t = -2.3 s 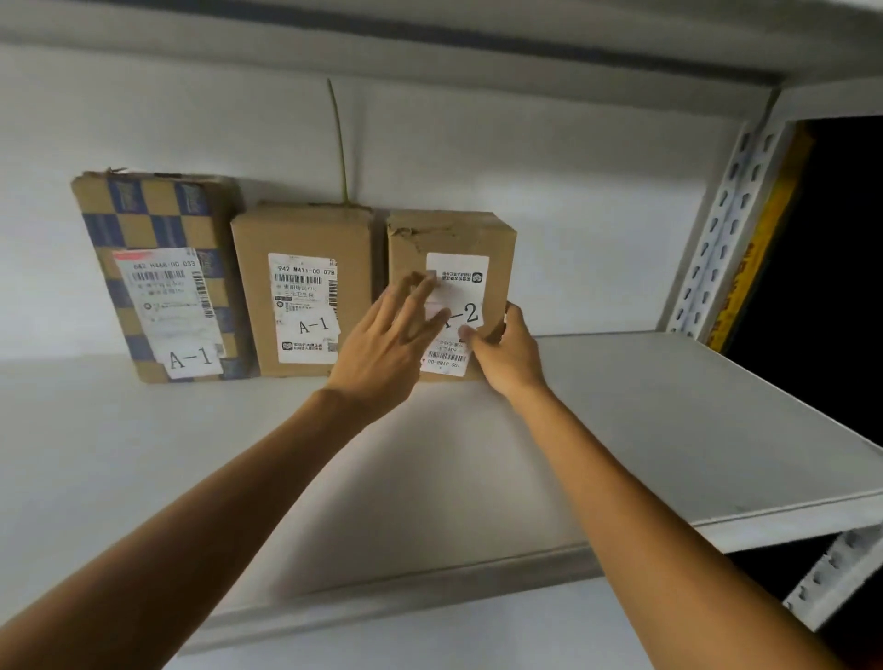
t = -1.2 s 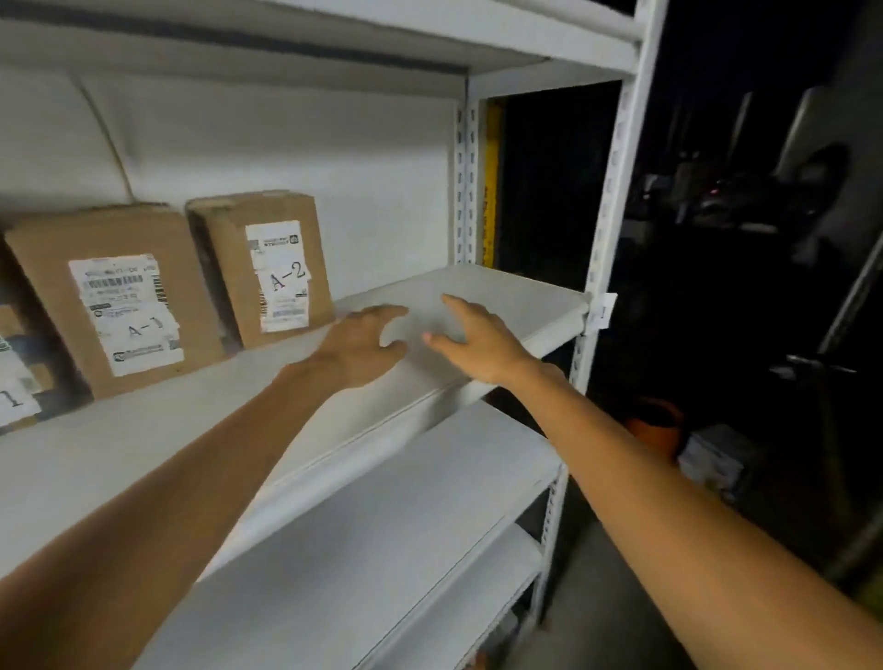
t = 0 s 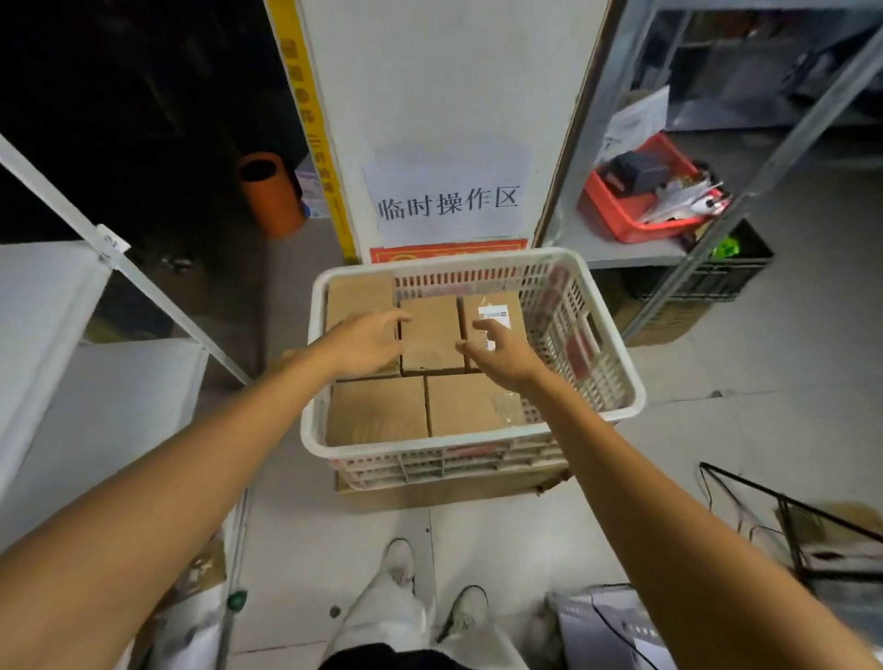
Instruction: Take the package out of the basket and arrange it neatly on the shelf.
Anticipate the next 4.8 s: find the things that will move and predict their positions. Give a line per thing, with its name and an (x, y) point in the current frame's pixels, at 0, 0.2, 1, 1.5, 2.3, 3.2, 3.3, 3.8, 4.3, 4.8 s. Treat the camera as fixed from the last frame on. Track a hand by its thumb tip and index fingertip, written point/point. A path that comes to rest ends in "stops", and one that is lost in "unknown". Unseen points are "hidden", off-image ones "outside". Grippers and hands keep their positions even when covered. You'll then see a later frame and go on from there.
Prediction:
cardboard box with white shipping label: (494, 326) (494, 326) (498, 319) (523, 321) (533, 302) (383, 205) (318, 172) outside outside outside
left hand: (402, 341)/(412, 312) (439, 331)/(450, 309) (477, 339)/(483, 322) (520, 343)/(514, 320) (512, 326)/(491, 289) (357, 257)/(307, 211) (289, 237)/(235, 179) outside unknown
right hand: (456, 341)/(473, 321) (494, 328)/(508, 314) (519, 326)/(524, 323) (533, 332)/(542, 332) (543, 322)/(554, 315) (430, 223)/(425, 191) (374, 196)/(368, 157) outside outside outside

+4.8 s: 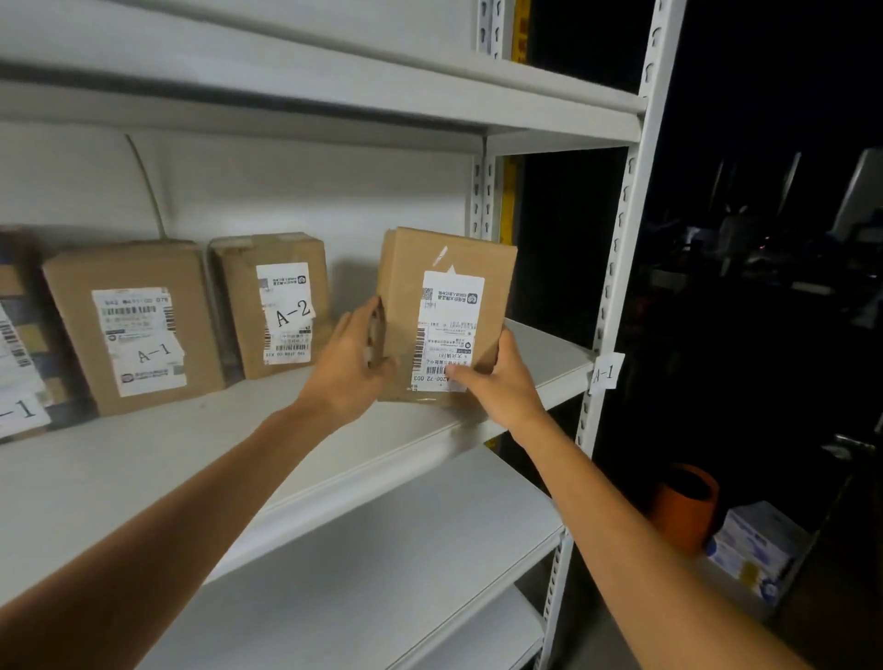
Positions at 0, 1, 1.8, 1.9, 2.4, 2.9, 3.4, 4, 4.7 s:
cardboard box with white shipping label: (444, 316) (389, 283) stops
left hand: (399, 356)/(383, 290) (380, 330)/(390, 291) (419, 337)/(429, 304) (443, 338)/(454, 305) (620, 435)/(647, 392) outside outside outside outside
right hand: (448, 367)/(478, 325) (411, 297)/(421, 294) (451, 311)/(462, 296) (473, 320)/(487, 301) (650, 442)/(689, 425) outside unknown

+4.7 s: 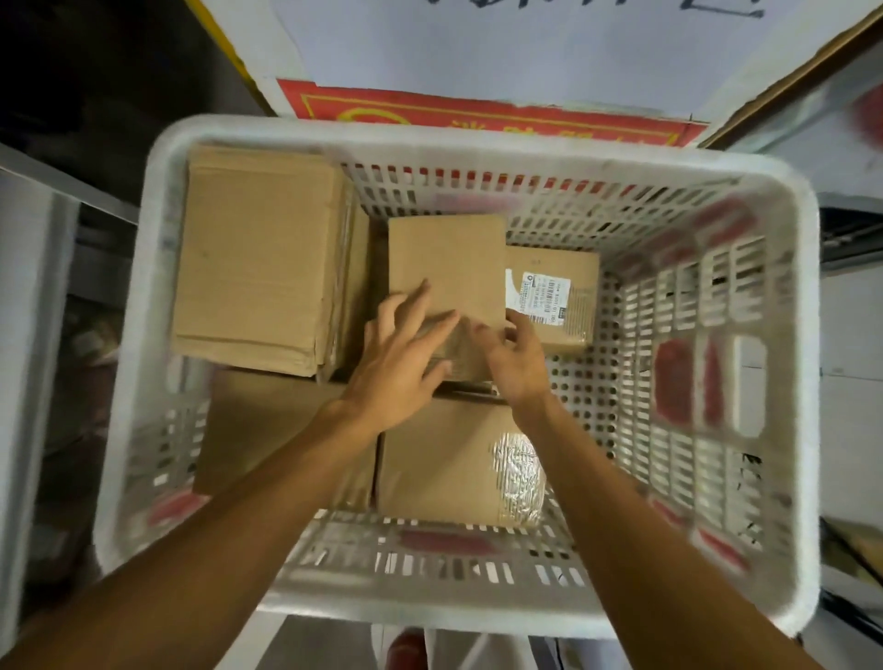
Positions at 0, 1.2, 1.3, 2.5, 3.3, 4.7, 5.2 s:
plain cardboard box with upside-down A-1 label: (447, 293) (572, 346) (543, 345) hidden hidden hidden hidden
left hand: (447, 364)/(452, 309) (477, 405)/(462, 277) (440, 421)/(408, 271) unknown
right hand: (474, 321)/(490, 313) (554, 438)/(628, 389) (551, 461)/(658, 379) unknown

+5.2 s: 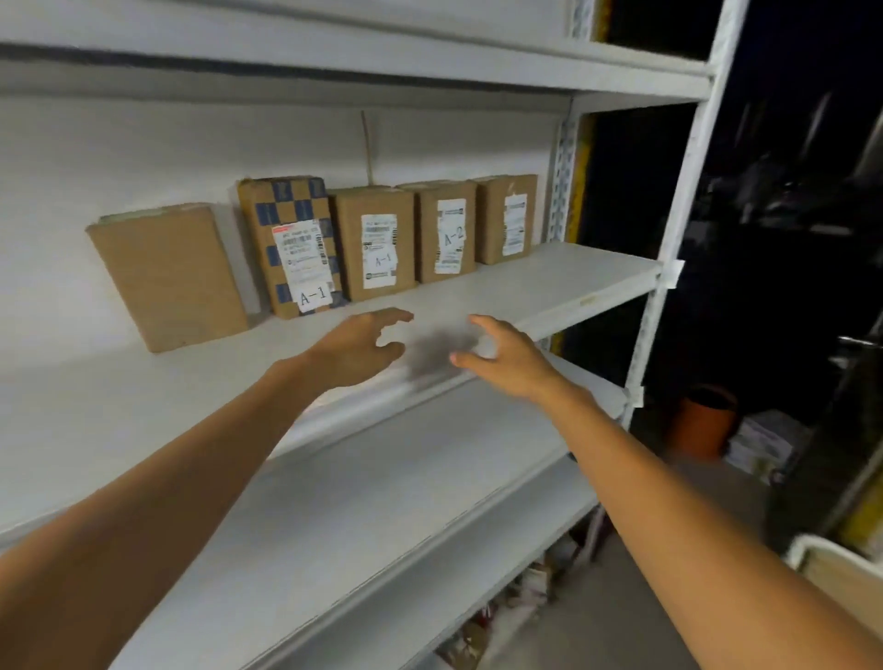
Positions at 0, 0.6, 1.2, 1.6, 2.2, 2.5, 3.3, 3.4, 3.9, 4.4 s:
cardboard box with A-1 and 0180 stickers: (844, 583) (844, 583) (844, 583) (844, 583) (865, 614) outside outside outside outside (713, 344)
left hand: (403, 343)/(413, 312) (852, 548)/(874, 524) outside (880, 626)/(882, 603) (862, 630)/(861, 608) outside outside/(862, 612) outside/(866, 598) (875, 542)/(830, 506) (704, 359)/(679, 320)
right hand: (450, 352)/(467, 313) outside outside outside outside outside outside outside outside (781, 361)/(775, 327)

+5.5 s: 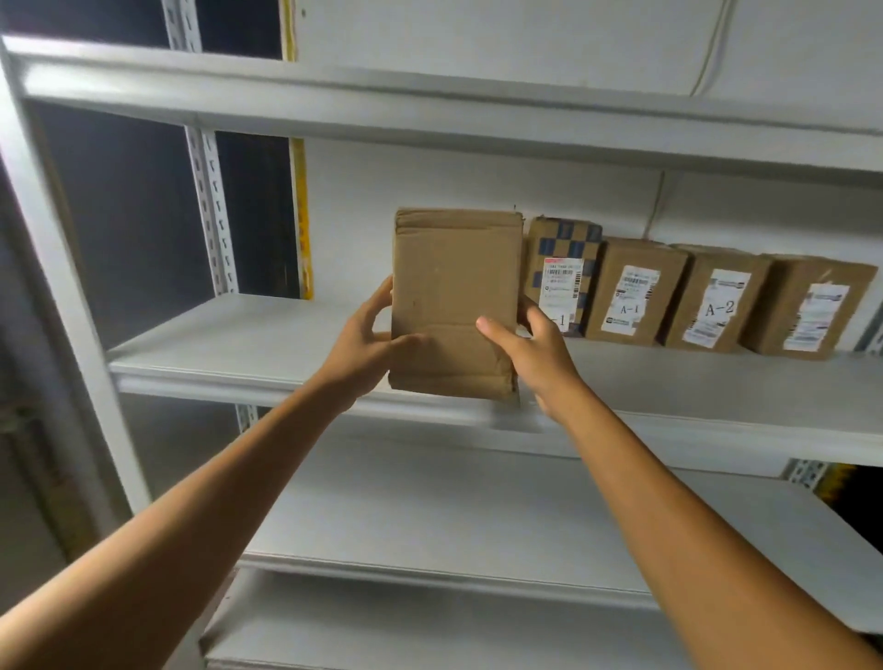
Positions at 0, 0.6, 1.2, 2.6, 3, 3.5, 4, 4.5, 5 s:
cardboard box with A-1 and 0180 stickers: (457, 303) (495, 281) (442, 266) (367, 267) (378, 268) (390, 264) (386, 260) stops
left hand: (428, 327)/(415, 272) (477, 301)/(460, 250) (402, 262)/(393, 232) (376, 264)/(338, 243) (373, 276)/(345, 251) (371, 274)/(355, 260) (380, 285)/(365, 267) (453, 299)/(446, 272) (463, 304)/(440, 273)
right hand: (477, 319)/(488, 296) (521, 295)/(531, 273) (468, 278)/(485, 265) (384, 268)/(406, 251) (394, 287)/(400, 277) (408, 282)/(409, 284) (423, 288)/(434, 280) (477, 287)/(505, 276) (480, 288)/(500, 284)

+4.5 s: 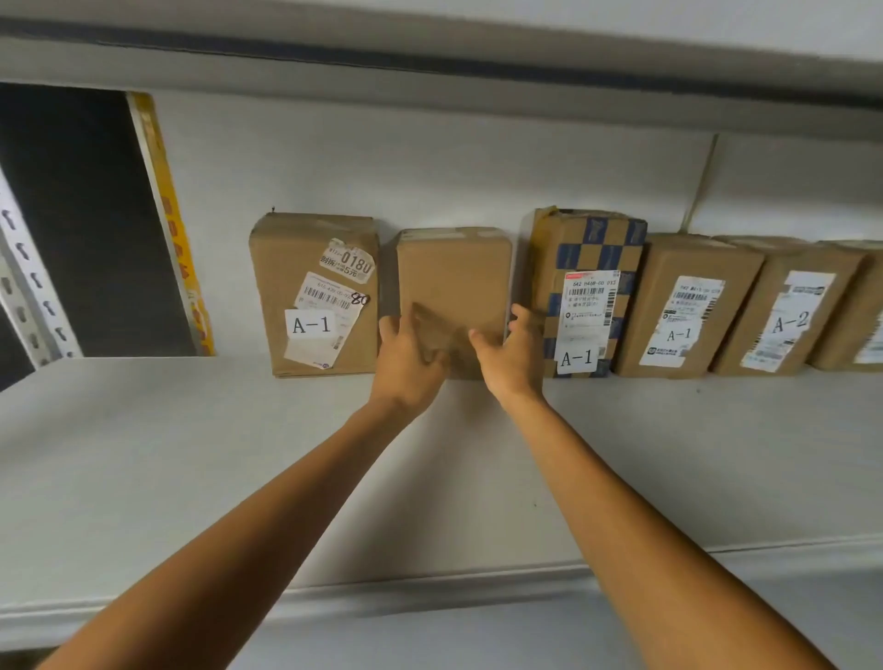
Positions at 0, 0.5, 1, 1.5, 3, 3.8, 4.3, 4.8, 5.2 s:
plain cardboard box with upside-down A-1 label: (454, 300) (451, 301) (490, 311) (502, 327) (451, 309) (463, 304) (461, 318) hidden hidden
left hand: (438, 351)/(421, 307) (453, 357)/(411, 308) (447, 358)/(449, 315) (471, 370)/(444, 306) (438, 353)/(395, 306) (452, 376)/(432, 321) (583, 412)/(586, 372) outside unknown
right hand: (471, 327)/(509, 304) (474, 326)/(500, 313) (461, 344)/(555, 303) (467, 365)/(570, 304) (483, 337)/(491, 321) (478, 343)/(501, 317) (631, 410)/(651, 375) outside unknown

